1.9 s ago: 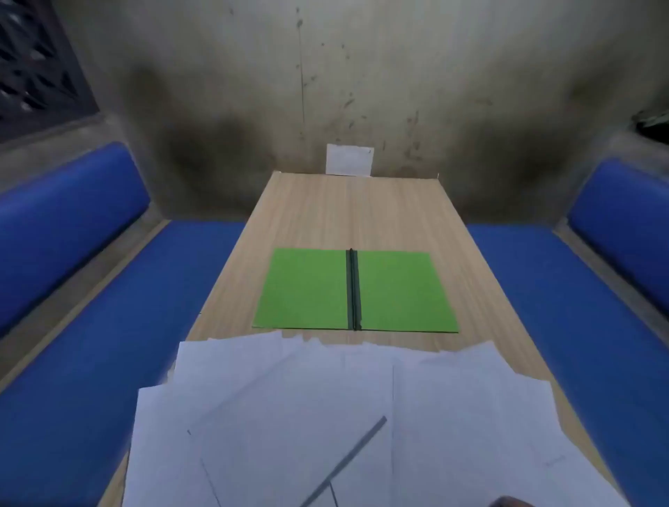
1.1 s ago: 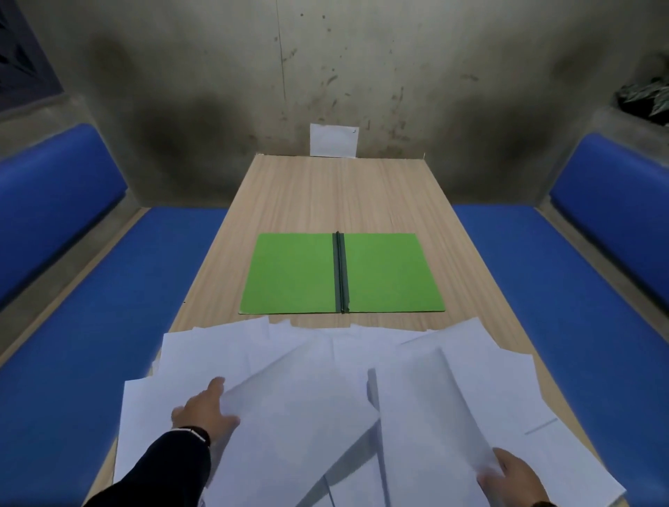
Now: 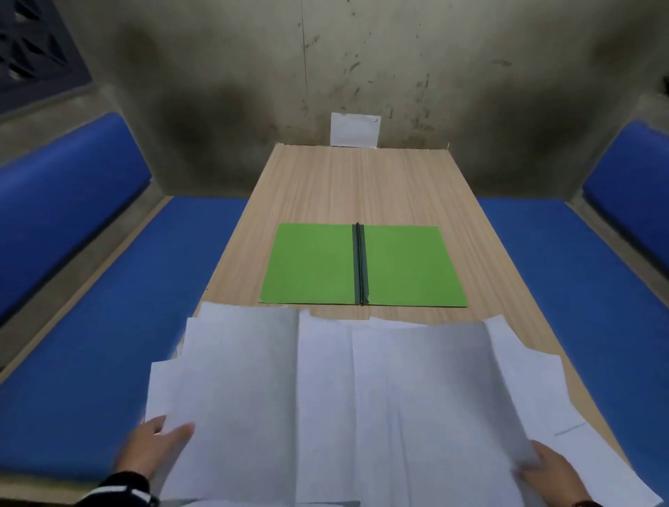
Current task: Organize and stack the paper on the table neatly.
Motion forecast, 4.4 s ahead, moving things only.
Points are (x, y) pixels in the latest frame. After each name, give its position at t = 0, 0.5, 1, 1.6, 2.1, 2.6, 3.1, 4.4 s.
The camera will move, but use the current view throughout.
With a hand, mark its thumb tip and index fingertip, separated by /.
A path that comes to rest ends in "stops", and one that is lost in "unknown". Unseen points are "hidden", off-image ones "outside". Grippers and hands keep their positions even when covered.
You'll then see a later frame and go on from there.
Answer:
stack of white paper: (235, 402) (282, 406) (303, 405) (330, 395) (247, 309) (355, 382) (355, 378) (303, 363)
loose white paper sheets: (439, 413) (484, 426) (440, 410) (416, 402) (431, 382) hidden hidden hidden
left hand: (197, 426)/(189, 431) (231, 407)/(227, 411) (267, 415)/(254, 398) (317, 426)/(308, 414) (233, 353)/(238, 341) (321, 386)/(314, 373) (318, 396)/(298, 361) (257, 371)/(252, 367)
right hand: (510, 473)/(493, 457) (535, 488)/(546, 479) (483, 471)/(491, 437) (421, 460)/(424, 441) (461, 430)/(464, 427) (426, 382)/(413, 399) (412, 428)/(406, 415) (481, 418)/(510, 437)

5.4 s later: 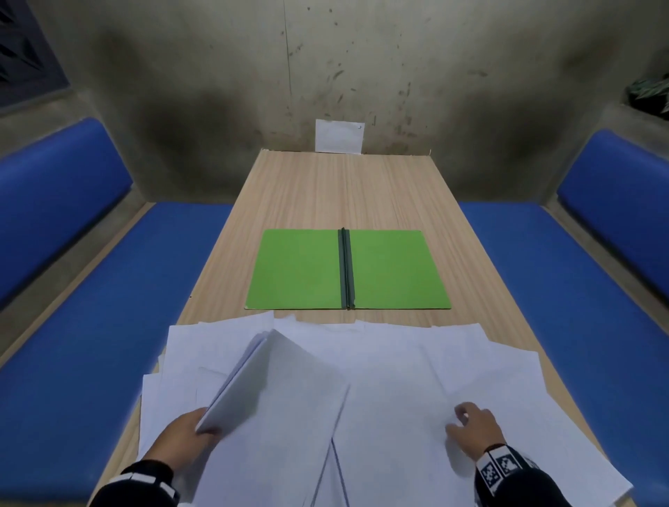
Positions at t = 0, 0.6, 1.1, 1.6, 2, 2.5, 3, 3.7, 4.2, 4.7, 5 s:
stack of white paper: (277, 418) (260, 430) (286, 431) (277, 420) (295, 422) (295, 420) (268, 368) (356, 331) (352, 378) (311, 379) (294, 425)
loose white paper sheets: (397, 423) (448, 419) (467, 424) (423, 408) (379, 399) (371, 371) (383, 332) hidden hidden hidden hidden
left hand: (216, 434)/(224, 425) (199, 430)/(205, 423) (235, 437)/(235, 434) (233, 423)/(196, 380) (256, 446)/(251, 432) (250, 442)/(251, 428) (271, 404)/(268, 393) (304, 385)/(292, 336) (311, 394)/(312, 373) (260, 373)/(259, 368) (244, 424)/(237, 419)
right hand: (446, 426)/(454, 416) (504, 437)/(516, 448) (519, 460)/(529, 469) (463, 426)/(458, 411) (380, 407)/(389, 402) (398, 407)/(406, 398) (428, 359)/(428, 349) (384, 370)/(387, 352) (384, 383)/(387, 359) (408, 477)/(463, 418) (422, 486)/(446, 428)

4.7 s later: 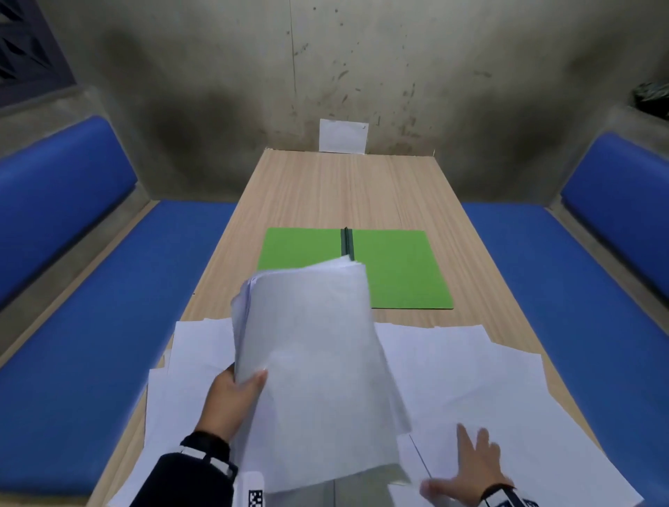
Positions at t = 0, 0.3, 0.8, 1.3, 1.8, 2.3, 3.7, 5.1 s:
stack of white paper: (314, 376) (296, 422) (292, 422) (276, 425) (278, 426) (287, 426) (307, 448) (309, 405)
loose white paper sheets: (444, 376) (444, 376) (417, 372) (370, 406) (372, 404) (397, 393) (358, 354) (400, 351)
left hand: (263, 370)/(262, 364) (246, 420)/(239, 415) (246, 430)/(237, 425) (246, 430)/(238, 426) (246, 431)/(236, 422) (247, 431)/(236, 423) (317, 410)/(316, 405) (313, 407)/(307, 400)
right hand: (409, 474)/(464, 418) (423, 484)/(447, 427) (416, 460)/(380, 429) (419, 405)/(451, 396) (403, 407)/(442, 408) (456, 402)/(456, 397) (423, 357)/(426, 360) (442, 348)/(442, 344)

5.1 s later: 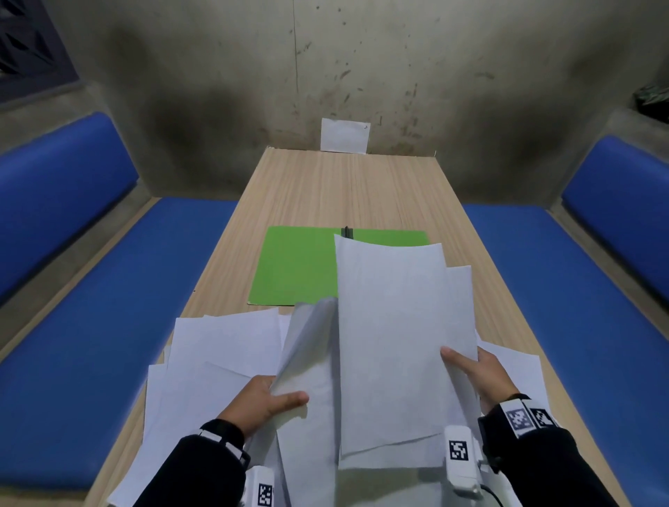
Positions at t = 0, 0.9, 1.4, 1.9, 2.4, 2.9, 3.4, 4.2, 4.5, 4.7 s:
stack of white paper: (308, 402) (302, 390) (286, 410) (299, 407) (334, 408) (347, 358) (377, 357) (420, 422) stops
loose white paper sheets: (399, 350) (409, 363) (391, 383) (377, 400) hidden hidden hidden hidden hidden hidden
loose white paper sheets: hidden hidden hidden hidden (203, 399) (203, 399) (203, 399) (265, 418) (234, 397) (227, 401)
left hand: (313, 404)/(306, 398) (290, 384)/(286, 381) (244, 389)/(234, 396) (272, 429)/(274, 409) (306, 420)/(295, 401) (297, 399)/(295, 358) (281, 404)/(282, 375) (249, 371)/(245, 356) (190, 390)/(181, 390) (184, 400)/(179, 394)
right hand: (441, 348)/(441, 344) (455, 363)/(441, 360) unknown

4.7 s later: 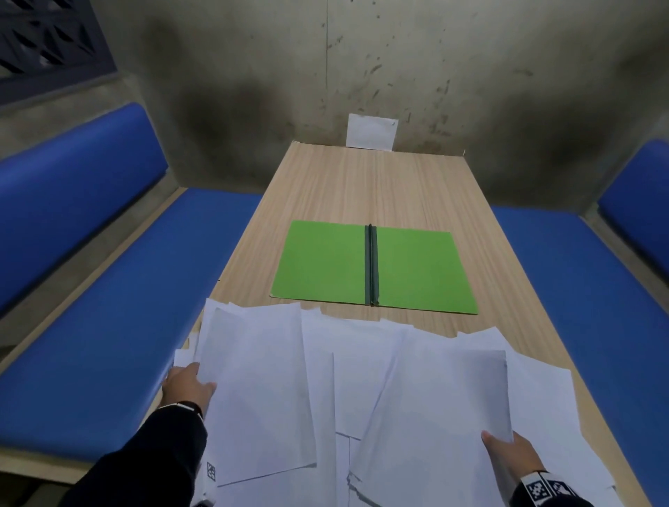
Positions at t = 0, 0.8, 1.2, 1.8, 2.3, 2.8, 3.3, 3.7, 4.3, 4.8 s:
stack of white paper: (437, 429) (435, 424) (437, 418) (433, 413) (442, 404) (452, 404) (451, 411) (435, 411) (447, 414) (448, 418)
loose white paper sheets: (256, 392) (282, 384) (258, 338) (218, 268) (321, 375) (356, 373) (383, 394) (421, 428) (374, 406) (321, 382)
left hand: (207, 386)/(203, 380) (231, 383)/(235, 382) (198, 337)/(200, 326) (181, 304)/(193, 301) (273, 378)/(256, 386) (306, 375)/(296, 370) (341, 378)/(339, 374) (373, 414)/(378, 404) (317, 406)/(321, 403) (277, 391)/(274, 401)
right hand: (484, 439)/(492, 442) (483, 437)/(492, 439) (484, 431)/(490, 432) (483, 430)/(486, 428) (474, 423)/(472, 422) (468, 438)/(472, 435) (460, 436)/(471, 436) (464, 438)/(474, 432) (466, 439)/(475, 436) (461, 435)/(470, 439)

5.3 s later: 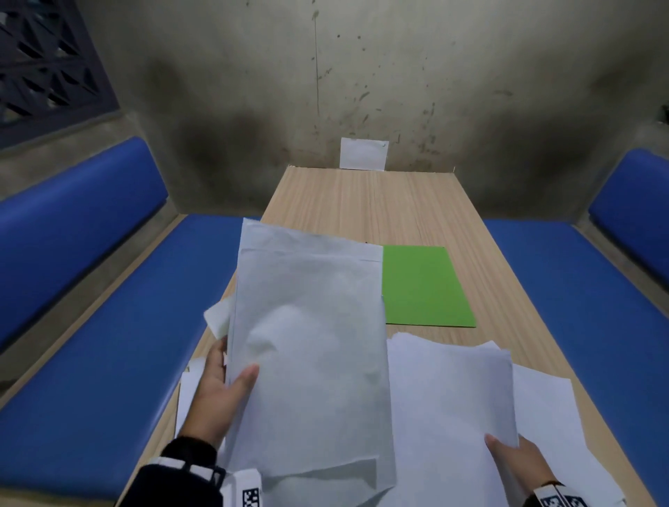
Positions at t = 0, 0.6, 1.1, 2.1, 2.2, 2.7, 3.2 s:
stack of white paper: (450, 423) (368, 386) (378, 387) (362, 389) (362, 390) (355, 378) (363, 390)
left hand: (263, 361)/(242, 327) (321, 392)/(313, 371) (340, 398)/(325, 383) (322, 345)/(320, 285) (312, 328)/(318, 296) (322, 401)/(290, 352) (317, 421)/(314, 377)
right hand: (477, 436)/(490, 437) (453, 406)/(447, 414) (460, 364)/(434, 369) (402, 380)/(408, 339) (407, 378)/(411, 337) (400, 390)/(395, 373) (405, 410)/(399, 372)

